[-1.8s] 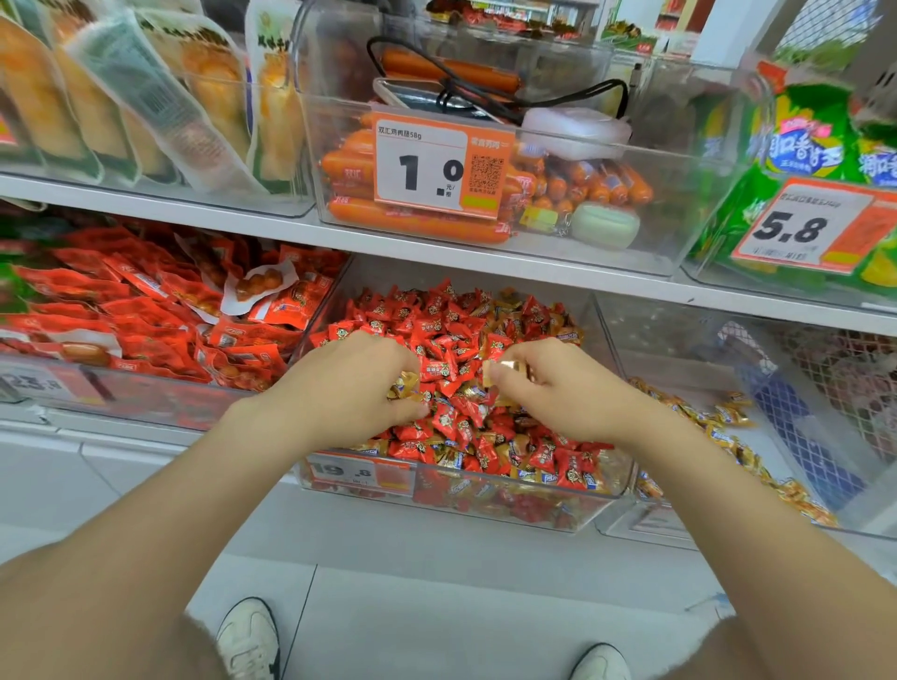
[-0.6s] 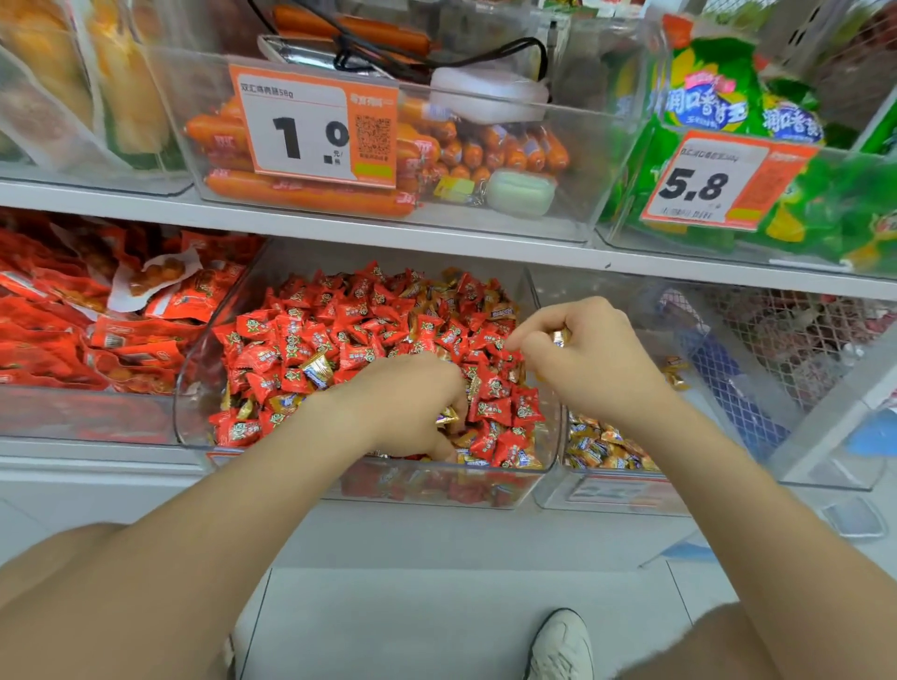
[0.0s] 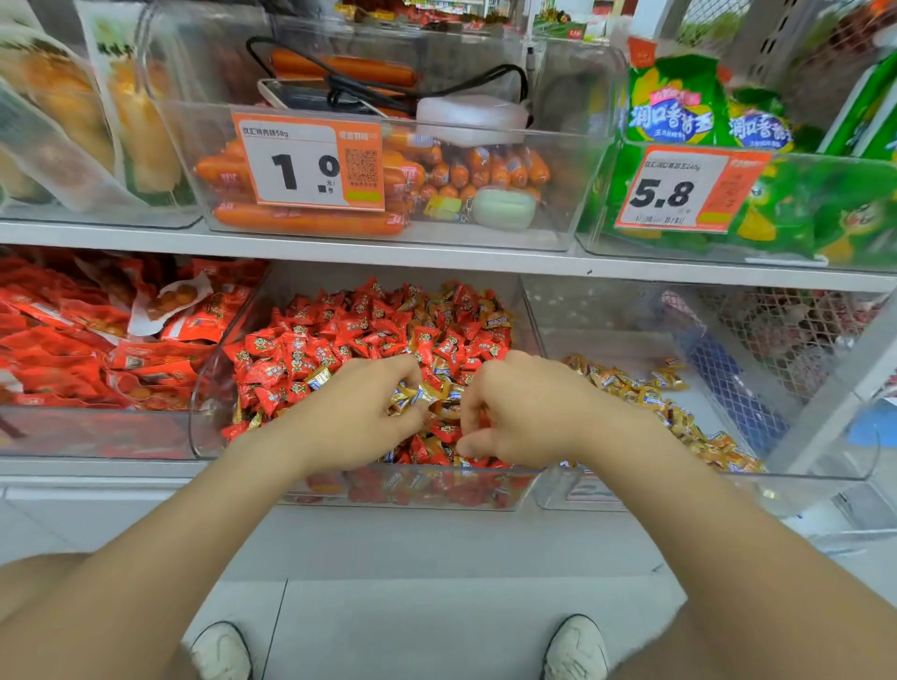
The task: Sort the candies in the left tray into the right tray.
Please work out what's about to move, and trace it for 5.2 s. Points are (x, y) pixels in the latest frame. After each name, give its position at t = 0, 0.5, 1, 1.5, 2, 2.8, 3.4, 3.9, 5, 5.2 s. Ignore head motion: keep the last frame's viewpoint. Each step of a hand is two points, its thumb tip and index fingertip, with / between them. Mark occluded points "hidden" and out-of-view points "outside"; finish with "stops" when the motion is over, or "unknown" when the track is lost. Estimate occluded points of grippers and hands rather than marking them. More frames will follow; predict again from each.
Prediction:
handful of gold-wrapped candies: (408, 397) (397, 377) (409, 411) (414, 411) (495, 373) hidden hidden hidden hidden hidden
handful of gold-wrapped candies: (516, 360) (481, 378) (470, 397) (475, 380) (617, 365) hidden hidden hidden hidden hidden
handful of gold-wrapped candies: hidden hidden hidden hidden hidden hidden hidden hidden (516, 350) (554, 343)
left hand: (430, 404)/(416, 400) (421, 390)/(404, 381) (446, 426)/(412, 430) (425, 426)/(423, 437) (547, 383)/(549, 393) (530, 384)/(562, 391) (482, 447)/(460, 434) (454, 455)/(462, 445) (455, 414)/(469, 406) (486, 464)/(476, 429)
right hand: (455, 437)/(472, 435) (461, 385)/(480, 405) (440, 409)/(452, 410) (462, 385)/(463, 407) (625, 344)/(631, 366) (627, 356)/(600, 362) (525, 390)/(491, 392) (473, 453)/(477, 421) (520, 344)/(499, 343) (559, 349)/(530, 341)

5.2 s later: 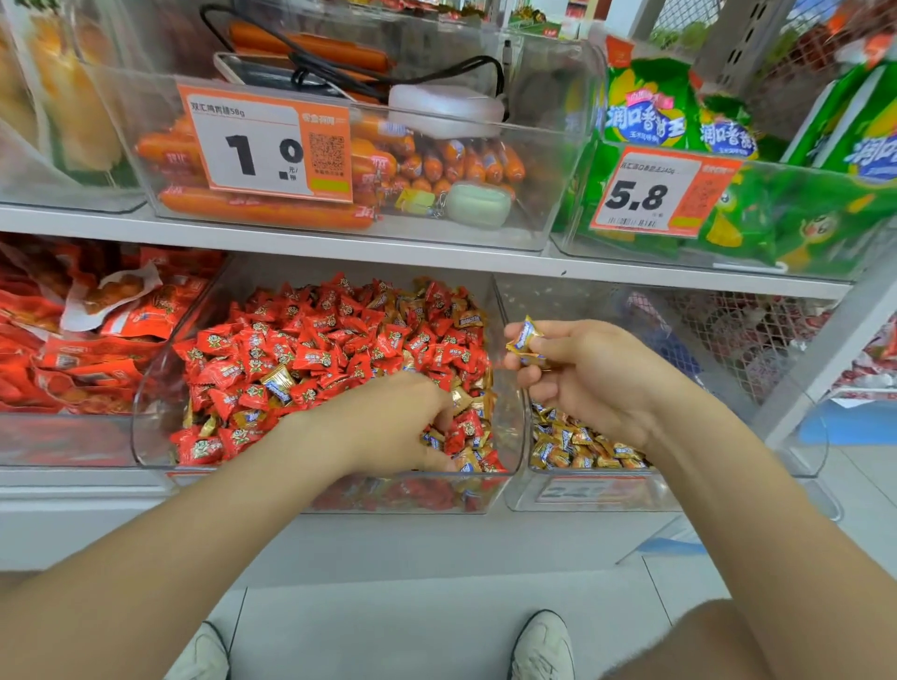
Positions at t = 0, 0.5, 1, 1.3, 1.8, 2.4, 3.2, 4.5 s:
handful of gold-wrapped candies: (527, 344) (544, 393) (513, 381) (493, 374) (461, 362) (440, 346) (453, 345) (427, 368)
handful of gold-wrapped candies: hidden hidden hidden (411, 387) (400, 368) (370, 342) (410, 364) (401, 354)
left hand: (457, 468)/(446, 431) (414, 415)/(435, 410) (413, 442)/(407, 417) (420, 401)/(409, 377) (419, 373)/(408, 365) (399, 324)/(375, 367) (420, 377)/(407, 362) (401, 340)/(394, 339)
right hand: (532, 350)/(503, 341) (528, 348)/(503, 357) (457, 456)/(466, 442) (455, 444)/(462, 442) (442, 373)/(457, 355) (436, 347)/(460, 377) (453, 340)/(467, 359) (415, 385)/(437, 377)

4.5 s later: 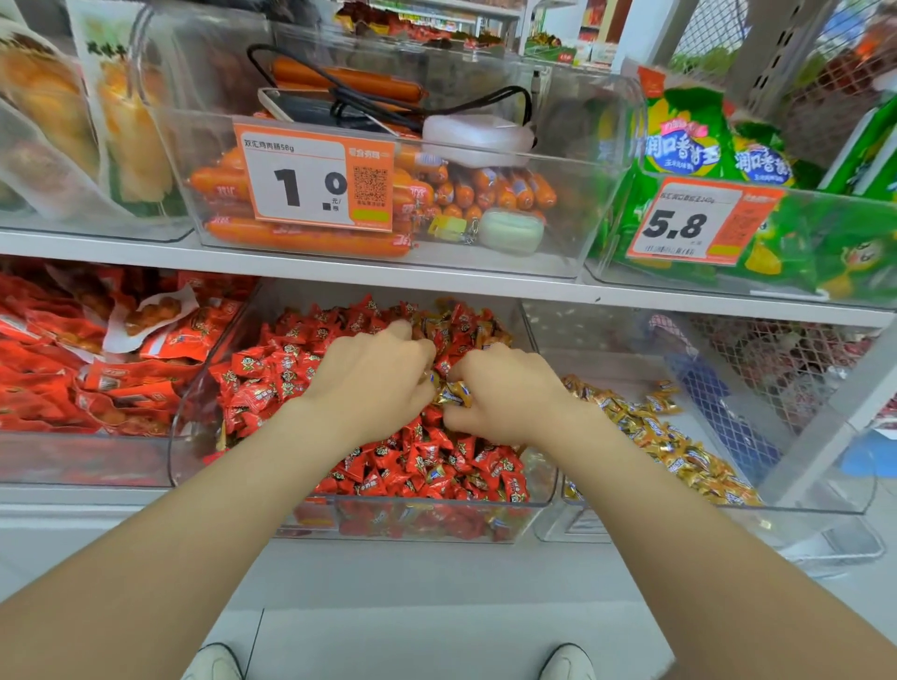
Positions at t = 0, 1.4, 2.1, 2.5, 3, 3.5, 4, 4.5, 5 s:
handful of gold-wrapped candies: (455, 393) (677, 428) hidden hidden hidden hidden hidden hidden hidden
handful of gold-wrapped candies: (430, 379) (649, 428) hidden hidden hidden hidden hidden hidden hidden
handful of gold-wrapped candies: hidden hidden hidden hidden hidden (464, 375) (491, 353) (437, 389) (433, 396)
handful of gold-wrapped candies: hidden hidden hidden hidden hidden (407, 368) (400, 374) (393, 380) (403, 382)
left hand: (431, 365)/(423, 363) (666, 451)/(653, 414) (427, 409)/(402, 404) (397, 407)/(390, 365) (389, 375)/(372, 340) (408, 380)/(412, 359) (407, 380)/(405, 373) (415, 385)/(399, 374) (392, 373)/(413, 374)
right hand: (444, 410)/(465, 402) (679, 397)/(670, 401) (456, 380)/(441, 359) (403, 431)/(414, 352) (427, 367)/(425, 330) (459, 354)/(434, 356) (483, 354)/(480, 369) (427, 392)/(433, 402) (420, 405)/(429, 408)

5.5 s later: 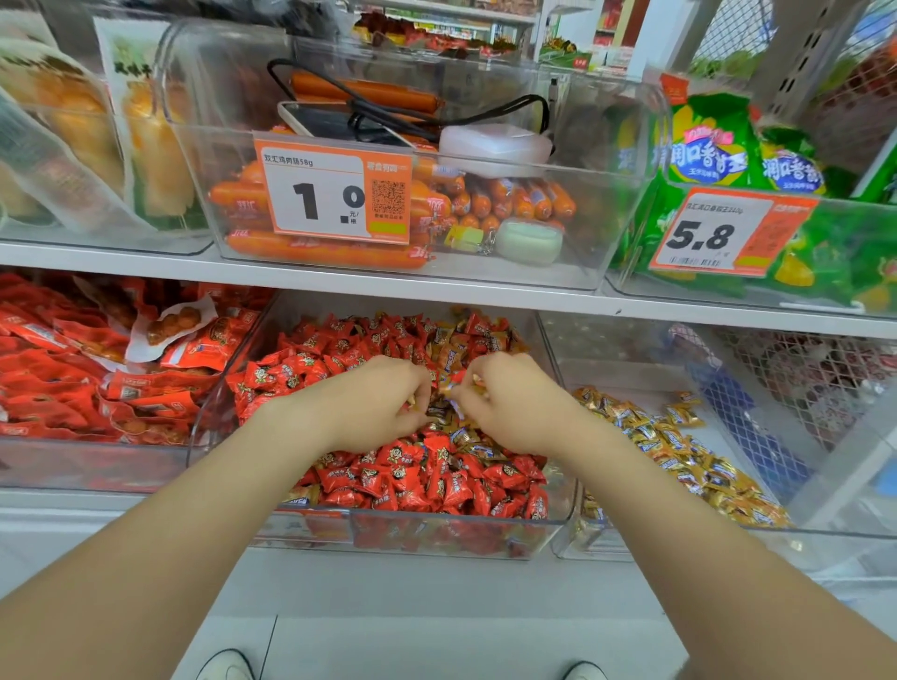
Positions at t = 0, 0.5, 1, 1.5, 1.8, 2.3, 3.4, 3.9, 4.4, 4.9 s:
handful of gold-wrapped candies: (474, 386) (490, 371) (483, 363) (461, 380) (450, 386) (468, 378) (703, 431) hidden hidden hidden
handful of gold-wrapped candies: (415, 400) (389, 380) (388, 382) hidden hidden hidden (677, 425) hidden hidden hidden
left hand: (428, 418)/(421, 414) (413, 384)/(416, 393) (406, 366)/(408, 372) (414, 357)/(368, 395) (409, 373)/(410, 382) (425, 406)/(402, 380) (709, 432)/(674, 430) (529, 456)/(542, 451) (406, 493)/(373, 390) (391, 439)/(391, 395)
right hand: (454, 387)/(472, 406) (468, 380)/(477, 390) (446, 373)/(466, 390) (443, 389)/(461, 390) (426, 424)/(441, 361) (451, 391)/(469, 387) (692, 411)/(686, 421) (628, 408)/(595, 401) (390, 491)/(364, 442) (421, 429)/(413, 416)

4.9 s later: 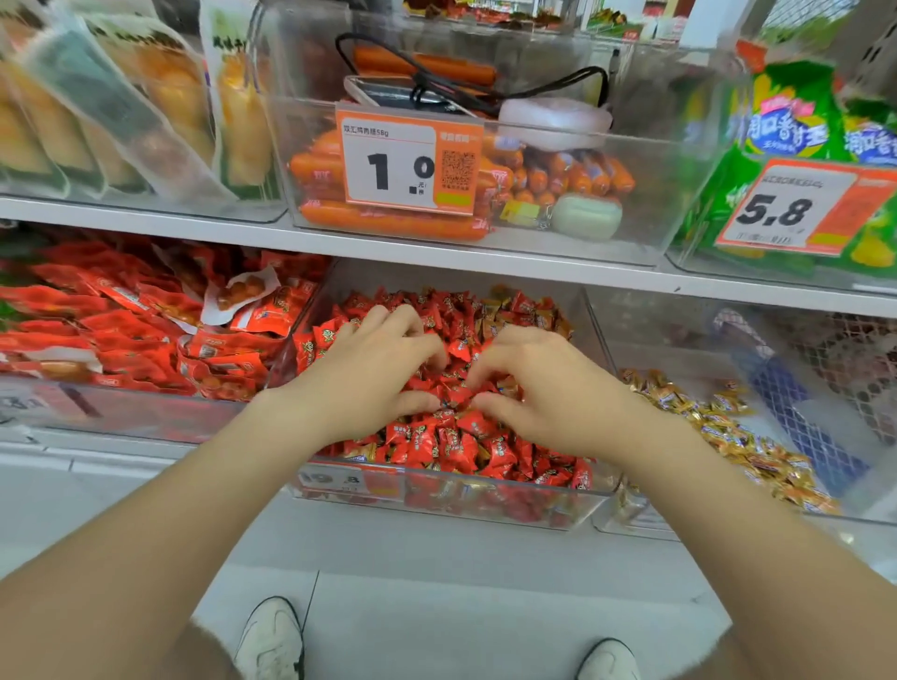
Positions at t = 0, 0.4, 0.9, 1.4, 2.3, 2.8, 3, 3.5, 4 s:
handful of gold-wrapped candies: hidden hidden hidden hidden hidden (529, 392) (515, 388) (527, 367) (524, 374)
left hand: (443, 407)/(443, 366) (399, 459)/(360, 398) (395, 457)/(406, 376) (398, 469)/(378, 384) (439, 432)/(438, 341) (447, 403)/(420, 410) (459, 422)/(440, 366) (452, 402)/(449, 348) (464, 415)/(471, 354)
right hand: (471, 398)/(464, 385) (448, 425)/(417, 402) (454, 422)/(431, 402) (437, 481)/(457, 397) (490, 414)/(482, 339) (534, 420)/(512, 389) (467, 421)/(503, 382) (499, 376)/(498, 355) (523, 359)/(501, 351)

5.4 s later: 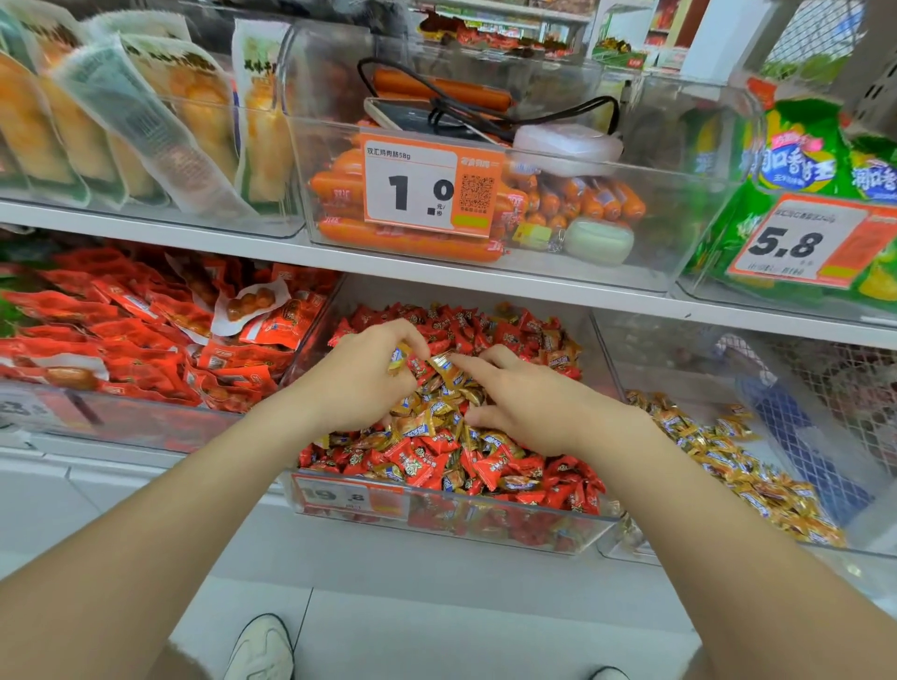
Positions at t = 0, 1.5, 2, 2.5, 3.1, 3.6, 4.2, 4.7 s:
handful of gold-wrapped candies: hidden (535, 369) (535, 388) (509, 416) (655, 382) (777, 462) hidden hidden
handful of gold-wrapped candies: (401, 359) (443, 387) (470, 407) (478, 413) (508, 407) (733, 444) hidden hidden
left hand: (413, 370)/(424, 361) (444, 395)/(417, 391) (483, 414)/(474, 396) (489, 421)/(478, 407) (527, 377)/(524, 402) (751, 454)/(718, 439) (494, 406)/(519, 414) (484, 445)/(475, 421)
right hand: (464, 415)/(450, 352) (521, 375)/(529, 397) (511, 387)/(556, 406) (484, 448)/(513, 426) (633, 373)/(650, 414) (795, 459)/(769, 417) (627, 429)/(601, 437) (486, 464)/(487, 421)

